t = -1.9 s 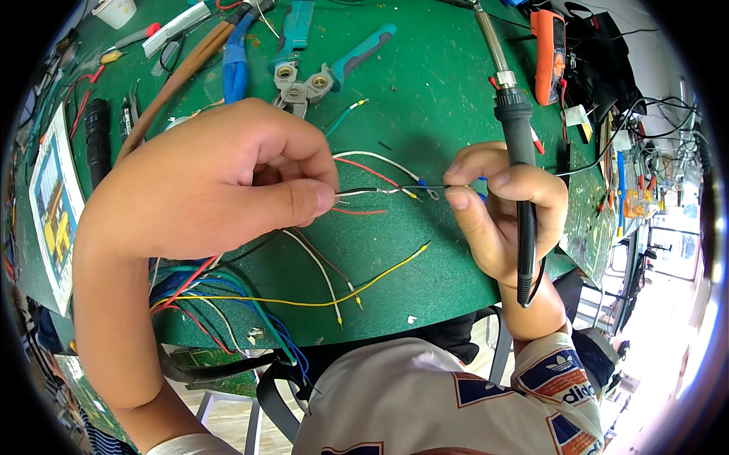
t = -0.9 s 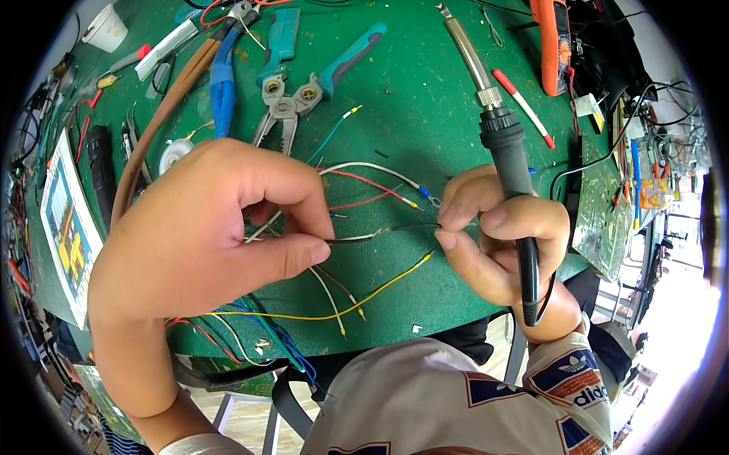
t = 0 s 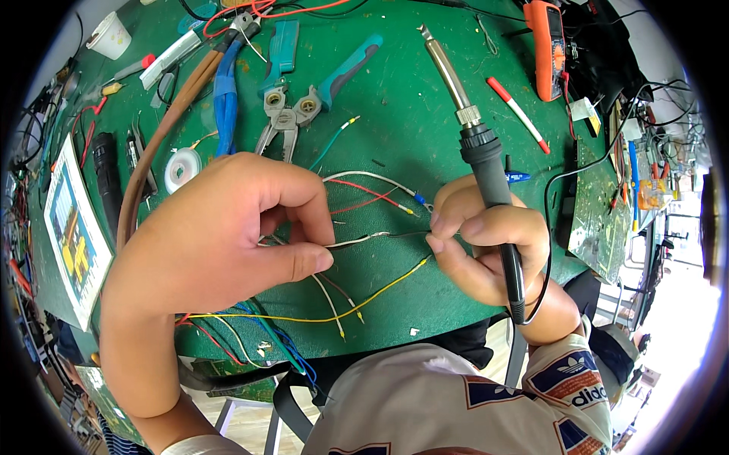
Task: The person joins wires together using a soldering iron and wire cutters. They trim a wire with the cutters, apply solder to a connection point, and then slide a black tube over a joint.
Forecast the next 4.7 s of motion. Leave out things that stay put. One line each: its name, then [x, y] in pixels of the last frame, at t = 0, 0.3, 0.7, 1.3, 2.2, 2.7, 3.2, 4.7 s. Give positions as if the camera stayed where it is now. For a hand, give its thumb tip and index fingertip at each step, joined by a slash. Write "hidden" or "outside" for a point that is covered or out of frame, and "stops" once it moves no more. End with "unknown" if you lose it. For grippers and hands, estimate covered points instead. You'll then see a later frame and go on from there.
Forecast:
soldering iron: [482, 150] [481, 149] [480, 145] [477, 150] [425, 153] [494, 170] [444, 288] [419, 294]
spliced black and white wires: [379, 234] [379, 237] [381, 239] [377, 243] [361, 226] [347, 203] [356, 219] [353, 223]
left hand: [325, 272]/[315, 247] [319, 275]/[311, 251] [317, 279]/[311, 254] [315, 283]/[305, 255] [304, 246]/[295, 234] [291, 231]/[285, 223] [303, 243]/[295, 235] [312, 245]/[304, 242]
right hand: [437, 231]/[461, 228] [436, 230]/[459, 228] [434, 224]/[453, 225] [430, 238]/[464, 227] [412, 224]/[415, 211] [539, 310]/[499, 187] [470, 344]/[471, 297] [426, 344]/[444, 305]

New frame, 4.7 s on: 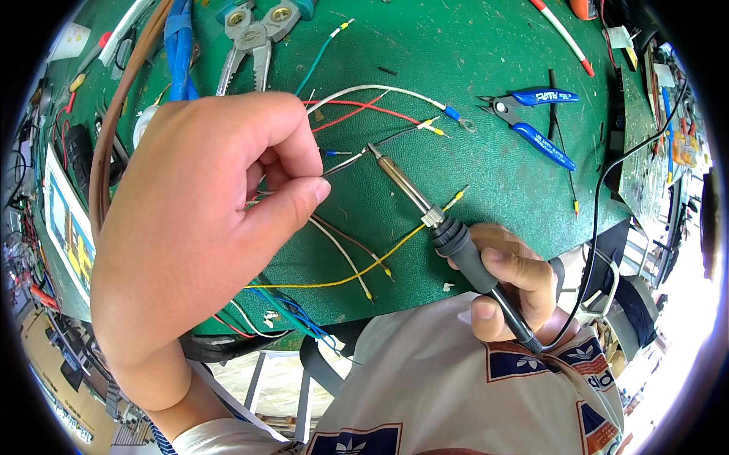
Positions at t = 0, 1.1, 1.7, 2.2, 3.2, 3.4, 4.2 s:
left hand: [307, 188]/[294, 186] [310, 179]/[295, 172] [402, 81]/[386, 56] [384, 67]/[375, 39] [388, 67]/[380, 48] [389, 67]/[381, 50] [386, 70]/[376, 60]
right hand: [463, 304]/[487, 257] [484, 312]/[511, 254] [553, 230]/[546, 170] [568, 242]/[555, 190] [576, 238]/[564, 180] [571, 223]/[557, 165] [577, 253]/[569, 222]

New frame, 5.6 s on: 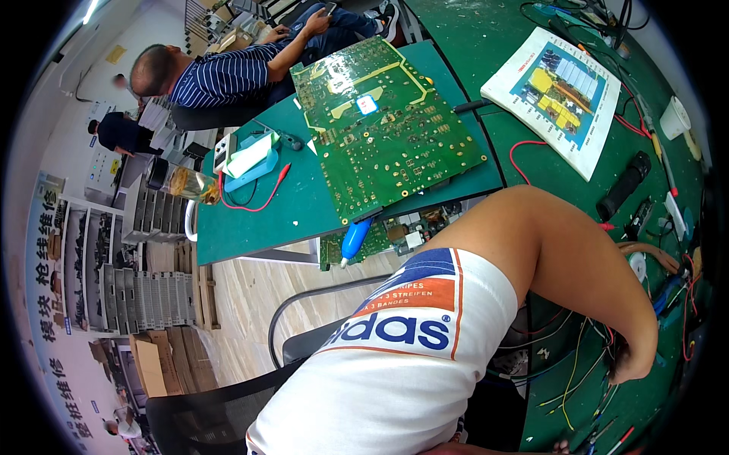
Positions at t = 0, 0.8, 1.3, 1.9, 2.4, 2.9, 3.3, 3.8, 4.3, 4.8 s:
soldering iron: hidden hidden outside [555, 446] [554, 452] [551, 449] [552, 437] stops
left hand: [607, 379]/[607, 366] [607, 384]/[604, 372] [598, 371]/[592, 361] [603, 372]/[605, 362] [603, 372]/[604, 365] [594, 368]/[599, 366] [589, 366]/[596, 365] stops
right hand: outside outside outside outside outside outside [529, 452]/[554, 454] stops

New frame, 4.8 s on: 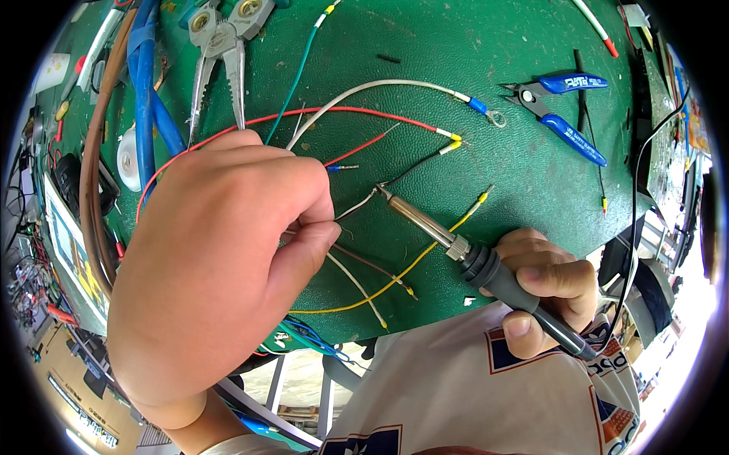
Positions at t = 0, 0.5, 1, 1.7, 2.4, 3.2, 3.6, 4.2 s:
soldering iron: [482, 265] [482, 264] [478, 269] [478, 263] [475, 266] [525, 268] [531, 264] [544, 261]
spliced black and white wires: [375, 191] [375, 188] [376, 188] [374, 186] [370, 189] [383, 193] [377, 191] [359, 163]
left hand: [305, 234]/[294, 229] [304, 233]/[294, 226] [305, 232]/[292, 222] [306, 230]/[293, 220] [302, 232]/[293, 223] [298, 241]/[293, 220] [300, 229]/[280, 214] [281, 194]/[269, 201]
right hand: [491, 323]/[527, 275] [491, 320]/[526, 274] [486, 324]/[523, 281] [486, 319]/[521, 276] [483, 323]/[521, 279] [530, 341]/[568, 285] [529, 340]/[574, 279] [541, 348]/[582, 276]

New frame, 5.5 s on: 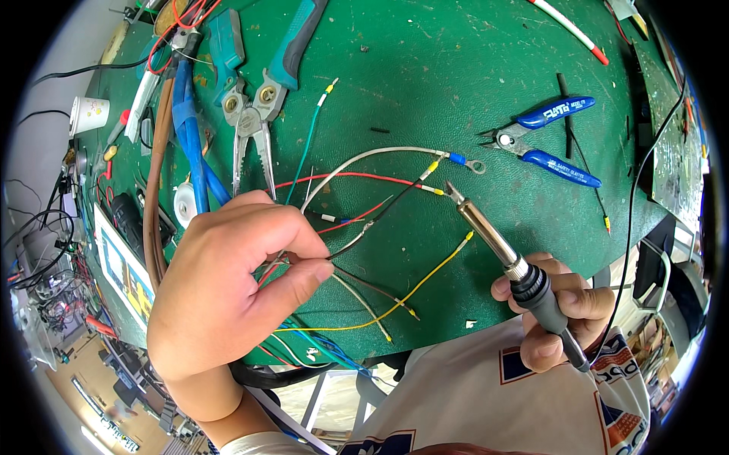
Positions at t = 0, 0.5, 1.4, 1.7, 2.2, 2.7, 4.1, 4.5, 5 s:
spliced black and white wires: [368, 226] [368, 227] [369, 226] [367, 224] [375, 235] [376, 233] [357, 199] [353, 195] [350, 202]
left hand: [315, 275]/[305, 260] [316, 276]/[308, 265] [318, 275]/[310, 263] [318, 275]/[310, 259] [319, 265]/[312, 251] [317, 254]/[313, 250] [311, 222]/[305, 221] stops

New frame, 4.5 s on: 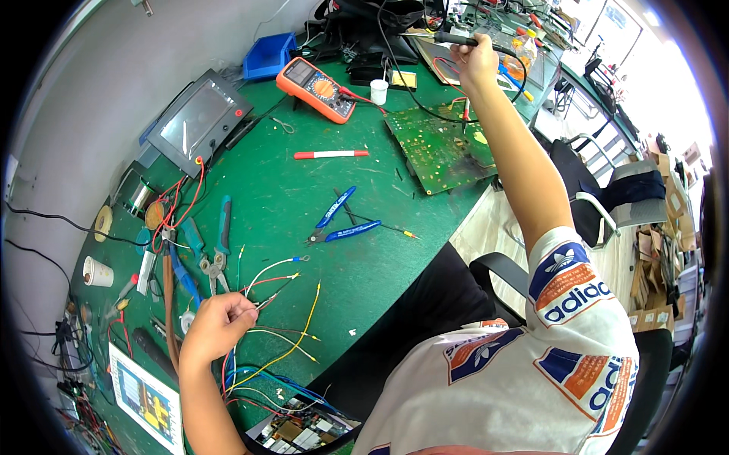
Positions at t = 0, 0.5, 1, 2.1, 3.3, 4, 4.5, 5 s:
soldering iron: [451, 39] [429, 54] [406, 61] [435, 49] hidden hidden hidden hidden
spliced black and white wires: [271, 298] [270, 301] [269, 304] [265, 299] [280, 300] [281, 311] stops
left hand: [253, 316]/[250, 318] [254, 315]/[250, 317] [257, 318]/[254, 319] [251, 319]/[252, 314] [262, 325]/[252, 318] [263, 341]/[258, 330] [270, 328]/[256, 319] [267, 329]/[263, 324]
right hand: [476, 33]/[463, 39] [437, 43]/[434, 55] [415, 51]/[409, 65] [292, 285]/[256, 242] [301, 288]/[297, 281] [296, 299]/[295, 291] stops

